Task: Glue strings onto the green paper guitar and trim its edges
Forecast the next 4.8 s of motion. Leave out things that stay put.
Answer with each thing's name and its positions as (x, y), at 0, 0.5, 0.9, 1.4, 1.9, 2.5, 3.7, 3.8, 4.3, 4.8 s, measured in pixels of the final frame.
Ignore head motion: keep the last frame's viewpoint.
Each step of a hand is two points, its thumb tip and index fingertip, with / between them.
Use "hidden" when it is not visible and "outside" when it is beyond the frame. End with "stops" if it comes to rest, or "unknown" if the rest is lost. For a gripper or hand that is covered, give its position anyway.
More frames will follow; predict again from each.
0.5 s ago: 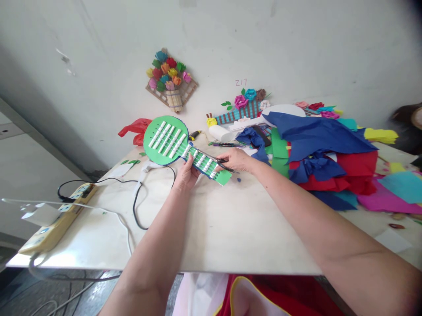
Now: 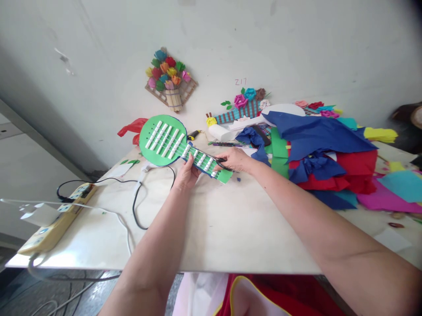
green paper guitar: (179, 147) (181, 147) (181, 148) (191, 149) (203, 149) (205, 150) (203, 151) stops
black-handled scissors: (216, 161) (223, 161) (225, 163) (227, 174) stops
left hand: (193, 154)/(195, 152) (192, 154)/(195, 151) (193, 155)/(195, 152) (199, 159)/(203, 156) (205, 160)/(211, 159) (205, 160)/(211, 163) (202, 158)/(209, 162) (200, 158)/(208, 161) (199, 158)/(207, 160) (203, 160)/(208, 163)
right hand: (214, 169)/(213, 163) (219, 168)/(216, 161) (222, 168)/(227, 166) (221, 163)/(222, 164) (213, 152)/(216, 160) (213, 155)/(217, 162) (213, 164)/(213, 166) (212, 166)/(212, 168) (215, 164)/(213, 165) (210, 161)/(213, 167)

